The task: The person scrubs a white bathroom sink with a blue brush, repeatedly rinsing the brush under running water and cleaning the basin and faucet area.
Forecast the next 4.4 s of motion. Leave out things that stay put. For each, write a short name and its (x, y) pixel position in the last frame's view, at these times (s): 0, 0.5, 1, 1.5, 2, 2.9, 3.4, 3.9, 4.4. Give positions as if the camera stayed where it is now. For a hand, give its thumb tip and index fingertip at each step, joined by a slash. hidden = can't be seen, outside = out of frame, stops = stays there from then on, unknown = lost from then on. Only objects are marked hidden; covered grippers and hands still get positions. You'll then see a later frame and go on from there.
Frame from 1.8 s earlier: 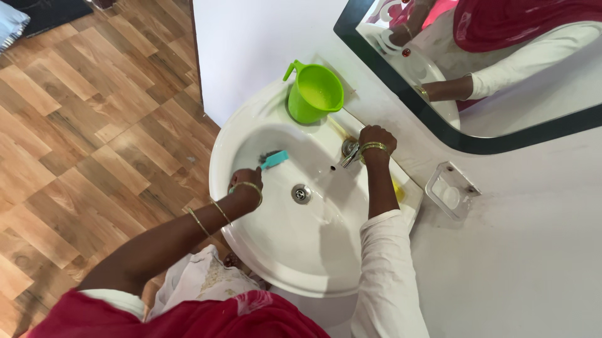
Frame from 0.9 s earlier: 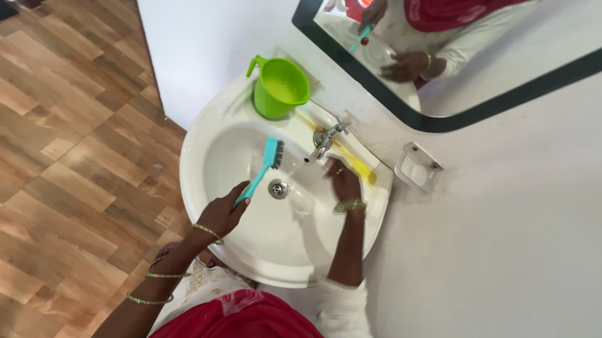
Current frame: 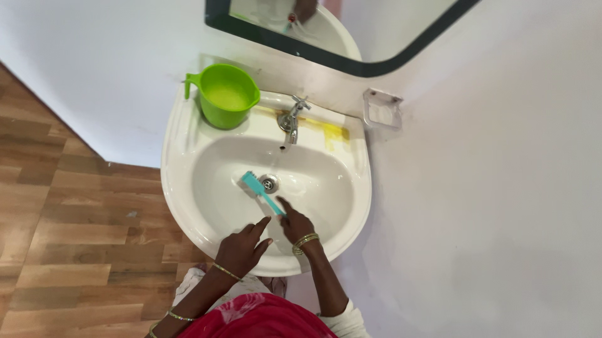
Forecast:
blue scrub brush: (266, 197) (315, 199) (326, 203) (310, 193) (309, 193) (239, 192) (258, 207) (307, 223) (314, 195)
left hand: (271, 242)/(268, 216) (261, 241)/(266, 226) (256, 236)/(261, 222) (246, 218)/(247, 199) (244, 191)/(234, 165) (248, 196)/(235, 170) (258, 195)/(245, 172) (257, 193)/(240, 171) (254, 197)/(238, 177)
right hand: (279, 218)/(280, 199) (318, 217)/(312, 200) (330, 222)/(320, 209) (310, 206)/(307, 195) (306, 210)/(308, 196) (250, 213)/(248, 200) (268, 224)/(260, 210) (318, 233)/(297, 228) (316, 208)/(312, 198)

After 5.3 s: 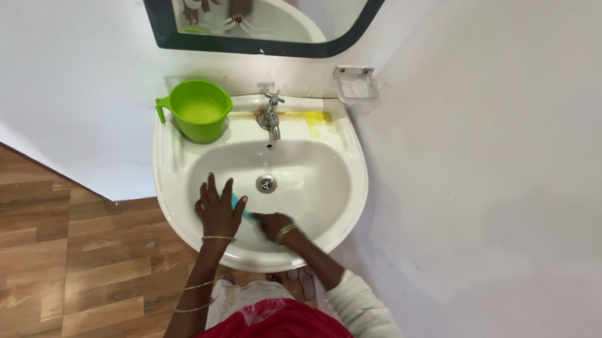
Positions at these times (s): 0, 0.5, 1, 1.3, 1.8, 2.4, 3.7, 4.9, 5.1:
blue scrub brush: (249, 215) (306, 215) (311, 186) (244, 210) (288, 160) (301, 170) (331, 174) (254, 226) (241, 207)
left hand: (245, 200)/(230, 182) (235, 200)/(220, 182) (239, 201)/(225, 183) (239, 201)/(223, 183) (251, 200)/(233, 183) (256, 202)/(238, 186) (234, 201)/(214, 184) (208, 198)/(192, 180) (205, 198)/(191, 181)
right hand: (264, 224)/(256, 214) (316, 229)/(304, 216) (314, 206)/(308, 189) (259, 222)/(251, 208) (313, 171)/(298, 161) (315, 173)/(300, 165) (345, 182)/(332, 179) (276, 227)/(266, 220) (260, 220)/(251, 207)

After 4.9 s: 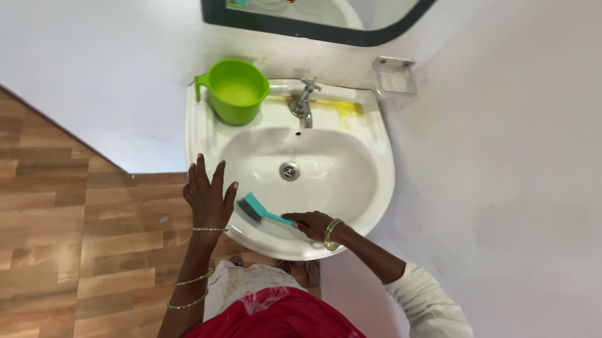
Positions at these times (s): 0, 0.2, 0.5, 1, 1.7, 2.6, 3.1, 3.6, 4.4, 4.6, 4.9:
blue scrub brush: (273, 217) (261, 196) (322, 176) (323, 183) (279, 195) (315, 155) (296, 144) (344, 147) (328, 178) (281, 192) (342, 178)
left hand: (236, 184)/(223, 163) (234, 184)/(222, 164) (242, 188)/(230, 168) (268, 181)/(259, 158) (284, 192)/(272, 173) (299, 197)/(283, 181) (298, 205)/(279, 192) (289, 202)/(272, 186) (271, 205)/(257, 185) (268, 207)/(254, 187) (264, 209)/(249, 189)
right hand: (295, 221)/(286, 212) (279, 211)/(271, 197) (324, 194)/(320, 176) (325, 203)/(322, 180) (296, 199)/(283, 190) (333, 162)/(318, 154) (320, 151)/(305, 145) (363, 151)/(349, 147) (340, 185)/(330, 173) (298, 199)/(288, 188) (350, 185)/(337, 177)

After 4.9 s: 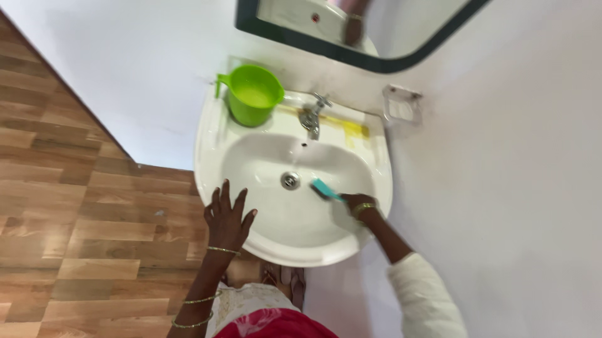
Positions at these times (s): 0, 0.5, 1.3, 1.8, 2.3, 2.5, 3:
blue scrub brush: (338, 197) (286, 190) (311, 194) (316, 188) (295, 197) (295, 187) (314, 192)
left hand: (254, 211)/(242, 190) (248, 211)/(235, 192) (266, 210)/(252, 193) (267, 212)/(251, 197) (271, 210)/(253, 196) (272, 209)/(255, 194) (273, 209)/(258, 193)
right hand: (344, 205)/(332, 195) (302, 202)/(291, 191) (327, 192)/(314, 188) (328, 188)/(317, 186) (310, 197)/(297, 191) (307, 196)/(300, 190) (329, 191)/(318, 187)

